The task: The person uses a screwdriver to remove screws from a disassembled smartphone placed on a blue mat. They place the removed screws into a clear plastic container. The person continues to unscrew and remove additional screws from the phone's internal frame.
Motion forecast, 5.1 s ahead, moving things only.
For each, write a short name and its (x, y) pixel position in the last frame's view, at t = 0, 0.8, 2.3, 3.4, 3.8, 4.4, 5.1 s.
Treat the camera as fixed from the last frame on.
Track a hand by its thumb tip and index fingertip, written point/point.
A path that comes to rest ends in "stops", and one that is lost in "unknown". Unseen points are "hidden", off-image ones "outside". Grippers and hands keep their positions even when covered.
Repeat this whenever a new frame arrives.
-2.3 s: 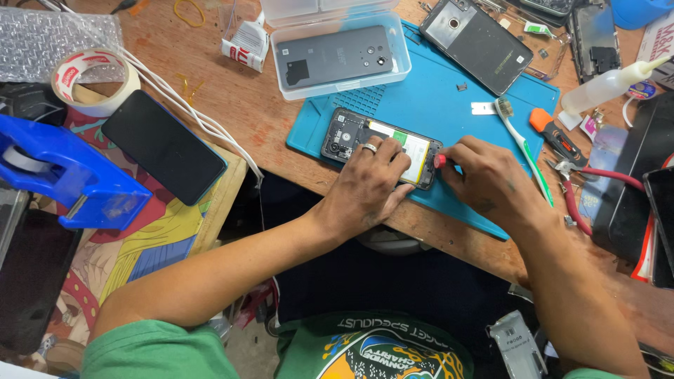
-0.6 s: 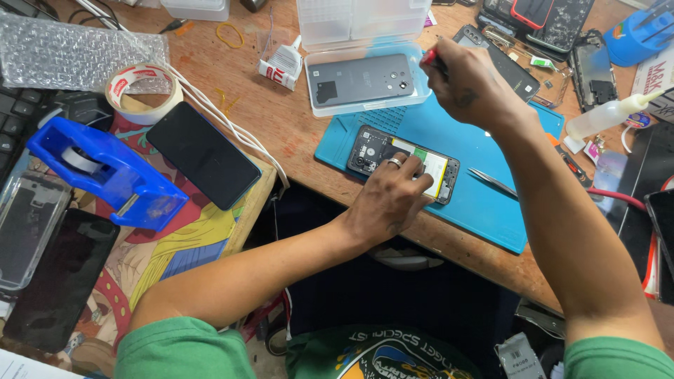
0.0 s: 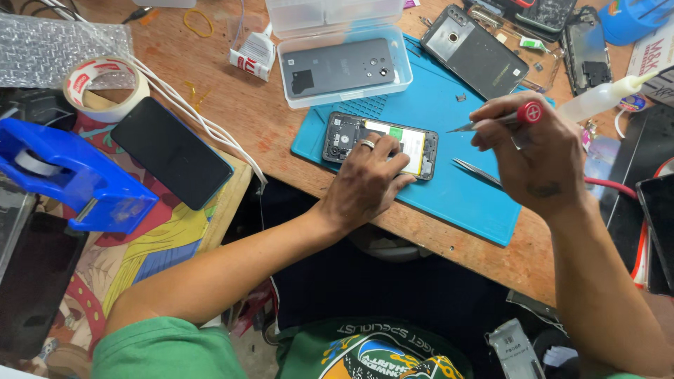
red-capped precision screwdriver: (497, 121) (465, 140) (464, 139) (467, 136) (470, 135) (475, 134) (480, 133)
left hand: (410, 182)/(402, 164) (412, 180)/(406, 160) (412, 178)/(406, 157) (410, 178)/(405, 158) (410, 178)/(406, 157) (412, 177)/(406, 159) (438, 161)/(431, 161)
right hand: (482, 119)/(484, 113) (449, 143)/(477, 110) (449, 154)/(469, 119) (458, 139)/(481, 106) (461, 141)/(485, 106) (466, 136)/(498, 103) (477, 127)/(507, 95)

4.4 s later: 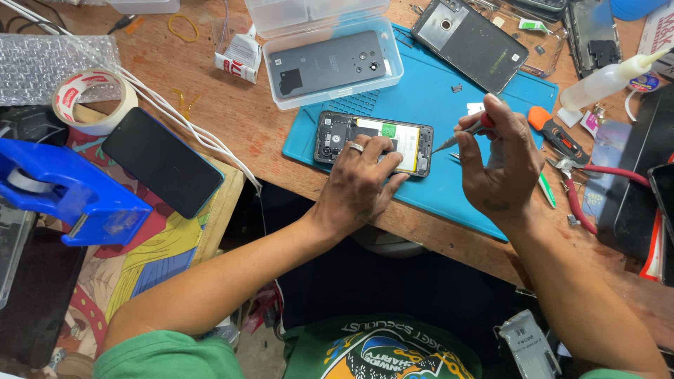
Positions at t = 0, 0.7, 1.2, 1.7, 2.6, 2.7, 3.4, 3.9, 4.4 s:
red-capped precision screwdriver: (467, 133) (472, 132) (483, 130) (487, 128) (485, 126) (487, 125) (462, 145) (459, 151) (444, 171)
opened smartphone with exposed battery: (374, 144) (379, 153) (385, 154) (385, 155) (387, 154) (387, 154) (383, 149) (380, 144) (371, 143)
left hand: (405, 179)/(397, 161) (431, 162)/(425, 161) (418, 161)/(425, 157) (421, 171)/(426, 158) (381, 54)/(383, 51) (379, 58)/(380, 55) (412, 189)/(417, 132) (415, 185)/(412, 128) (413, 185)/(407, 129)
right hand: (458, 135)/(489, 99) (469, 124)/(498, 90) (472, 125)/(504, 92) (469, 127)/(499, 94) (472, 125)/(501, 89) (472, 125)/(502, 89) (450, 146)/(471, 116) (443, 147)/(468, 119) (423, 177)/(458, 149)

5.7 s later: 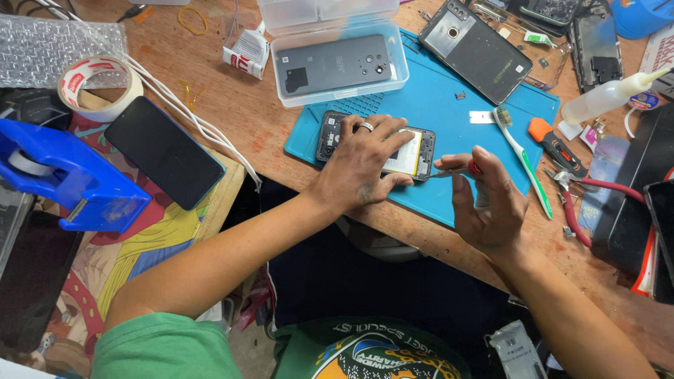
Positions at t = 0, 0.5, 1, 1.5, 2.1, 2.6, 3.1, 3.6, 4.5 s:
red-capped precision screwdriver: (455, 172) (453, 172) (464, 168) (459, 171) (462, 172) (462, 176) (464, 173) (480, 169) (494, 173)
left hand: (415, 189)/(411, 137) (414, 190)/(411, 137) (415, 190)/(412, 136) (414, 189)/(412, 137) (413, 189)/(414, 135) (413, 188)/(415, 135) (414, 187)/(415, 136) (415, 189)/(421, 139) (411, 68)/(413, 67)
right hand: (454, 181)/(476, 155) (438, 181)/(472, 151) (461, 176)/(485, 148) (449, 182)/(480, 156) (458, 179)/(486, 155) (450, 185)/(477, 164) (459, 179)/(485, 157) (477, 175)/(512, 154) (484, 178)/(527, 158)

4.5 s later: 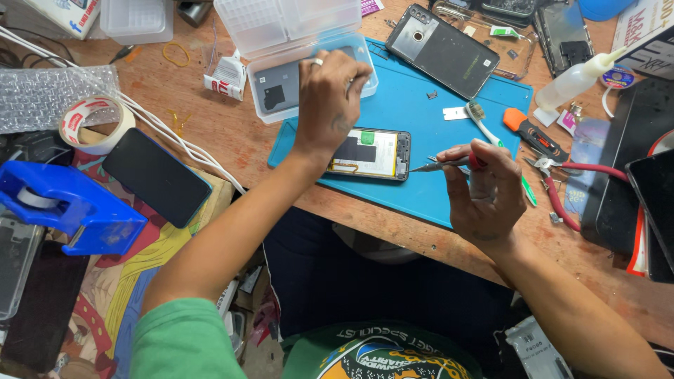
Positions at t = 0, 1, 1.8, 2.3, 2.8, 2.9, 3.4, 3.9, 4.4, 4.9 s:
red-capped precision screwdriver: (451, 163) (424, 168) (413, 175) (412, 174) (416, 172) (415, 178) (423, 168) (419, 171) (431, 161) (448, 157)
left hand: (367, 76)/(369, 75) (384, 189)/(386, 139) (389, 191)/(390, 140) (390, 191)/(388, 139) (391, 189)/(388, 141) (391, 189)/(388, 140) (390, 191)/(387, 140) (390, 192)/(387, 141) (389, 193)/(388, 143) (407, 185)/(403, 178)
right hand: (445, 169)/(475, 145) (425, 173)/(442, 148) (406, 188)/(420, 157) (412, 177)/(417, 156) (415, 181)/(423, 155) (407, 184)/(418, 160) (427, 175)/(435, 148) (412, 181)/(427, 152) (425, 172)/(447, 137) (438, 164)/(471, 132)

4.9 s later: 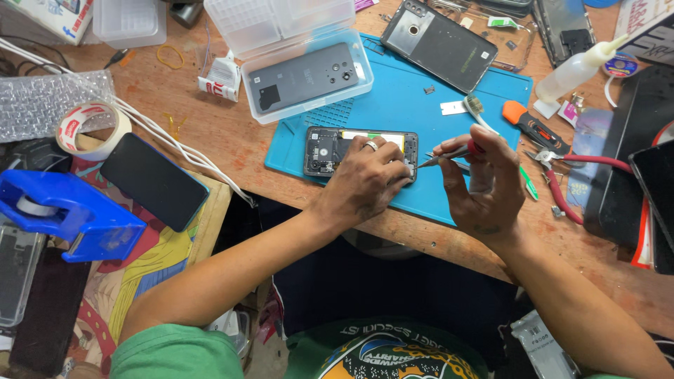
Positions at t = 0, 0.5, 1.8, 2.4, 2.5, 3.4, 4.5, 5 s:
left hand: (409, 183)/(405, 177) (401, 180)/(400, 175) (400, 193)/(401, 176) (397, 188)/(399, 175) (400, 190)/(399, 175) (401, 191)/(399, 176) (402, 182)/(401, 174) (403, 196)/(399, 180)
right hand: (441, 162)/(473, 129) (443, 161)/(478, 126) (430, 159)/(452, 124) (429, 159)/(451, 124) (430, 158)/(451, 126) (427, 158)/(448, 126) (430, 163)/(461, 126) (430, 161)/(457, 119)

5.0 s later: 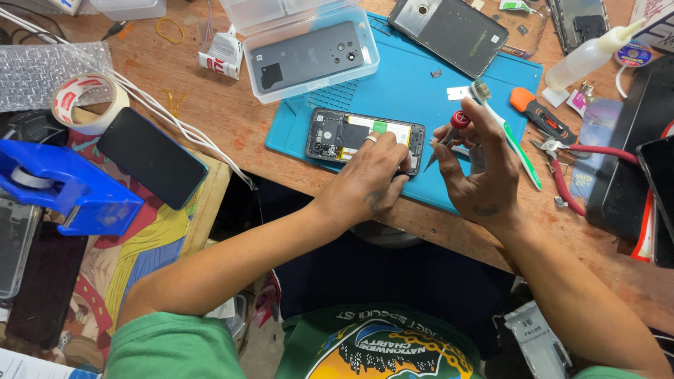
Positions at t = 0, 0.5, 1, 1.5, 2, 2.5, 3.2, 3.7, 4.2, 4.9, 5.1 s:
red-capped precision screwdriver: (444, 140) (438, 141) (430, 147) (436, 142) (441, 142) (447, 136) (447, 139) (442, 137) (446, 141) (463, 152) (465, 163)
opened smartphone with exposed battery: (365, 142) (363, 142) (361, 144) (363, 144) (368, 144) (368, 145) (368, 145) (366, 147) (371, 148) (390, 120) (399, 123)
left hand: (407, 183)/(403, 167) (402, 173)/(400, 161) (395, 172)/(399, 162) (399, 174)/(404, 159) (402, 167)/(405, 159) (385, 128)/(385, 129) (353, 59)/(352, 52) (370, 181)/(371, 118) (381, 177)/(378, 119) (431, 127)/(380, 82) (433, 128)/(383, 91)
right hand: (436, 147)/(466, 102) (427, 151)/(452, 109) (423, 152)/(443, 111) (427, 149)/(452, 106) (430, 148)/(455, 106) (436, 145)/(464, 100) (437, 147)/(462, 104) (435, 143)/(457, 104) (437, 144)/(459, 107) (447, 142)/(452, 131) (437, 139)/(439, 132)

